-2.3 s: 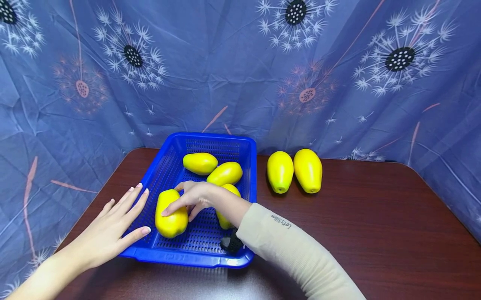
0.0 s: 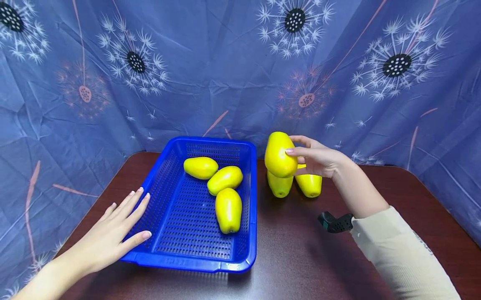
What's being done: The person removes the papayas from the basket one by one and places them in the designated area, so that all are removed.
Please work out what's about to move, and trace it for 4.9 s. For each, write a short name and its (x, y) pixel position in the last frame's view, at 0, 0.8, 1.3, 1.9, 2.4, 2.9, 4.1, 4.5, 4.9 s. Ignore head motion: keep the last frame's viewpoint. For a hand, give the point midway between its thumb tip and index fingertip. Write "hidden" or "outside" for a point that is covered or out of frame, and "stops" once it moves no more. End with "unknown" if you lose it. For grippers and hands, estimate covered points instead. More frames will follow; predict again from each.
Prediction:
yellow papaya: (280, 154) (330, 158) (342, 171) (340, 187) (336, 180) stops
right hand: (291, 144) (341, 149) (351, 162) (347, 179) (346, 174) (344, 171) (353, 164) (341, 153) (311, 151)

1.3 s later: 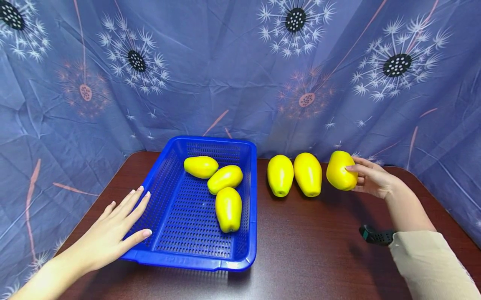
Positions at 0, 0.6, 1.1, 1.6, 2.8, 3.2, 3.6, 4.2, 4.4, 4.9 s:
yellow papaya: (342, 170) (340, 186) (336, 179) stops
right hand: (351, 161) (346, 178) (345, 173) (343, 170) (353, 164) (341, 153) (311, 150) (259, 164) (243, 174) (228, 201)

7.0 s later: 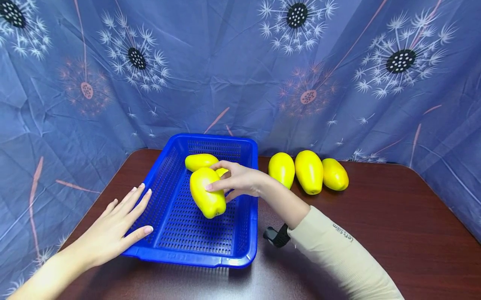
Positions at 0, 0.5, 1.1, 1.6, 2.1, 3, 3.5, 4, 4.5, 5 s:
yellow papaya: (207, 193) (246, 171) (281, 180) (290, 199) (290, 214) (288, 216) (289, 217) (289, 217) (291, 218) (292, 213)
right hand: (212, 179) (254, 158) (291, 168) (301, 186) (300, 202) (296, 205) (297, 205) (298, 205) (302, 204) (314, 186)

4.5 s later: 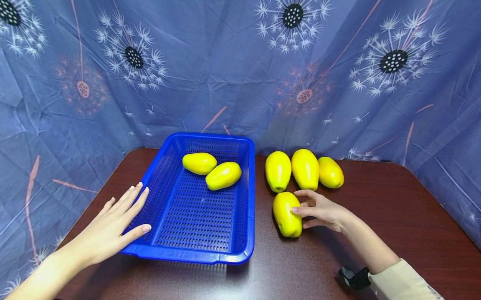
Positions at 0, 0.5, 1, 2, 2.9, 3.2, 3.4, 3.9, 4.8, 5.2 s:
yellow papaya: (223, 176) (223, 176) (223, 176) (223, 176) (218, 180) (211, 186) (208, 190) (202, 185) (196, 165) (202, 157)
right hand: (299, 201) (310, 183) (286, 156) (226, 144) (226, 169) (215, 175) (211, 179) (205, 172) (201, 152) (208, 144)

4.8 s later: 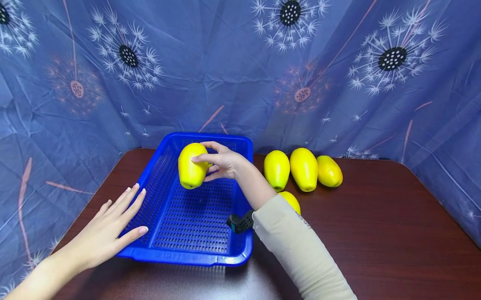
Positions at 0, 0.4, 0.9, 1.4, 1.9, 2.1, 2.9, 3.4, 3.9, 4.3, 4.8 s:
yellow papaya: (193, 166) (199, 158) (215, 153) (237, 152) (268, 155) (277, 158) (309, 174) (319, 191) (319, 205) (318, 211) (316, 215)
right hand: (198, 153) (205, 144) (222, 139) (246, 136) (277, 140) (287, 142) (318, 159) (330, 177) (330, 192) (327, 197) (323, 202)

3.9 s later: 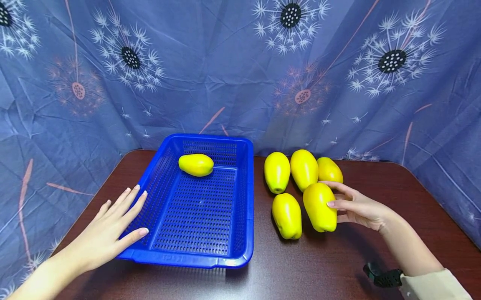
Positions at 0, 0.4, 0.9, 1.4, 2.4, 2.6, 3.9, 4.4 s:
yellow papaya: (320, 207) (319, 212) (317, 217) (316, 216) stops
right hand: (331, 193) (328, 199) (324, 203) (324, 202) (324, 203) (324, 203) (317, 161) (287, 147)

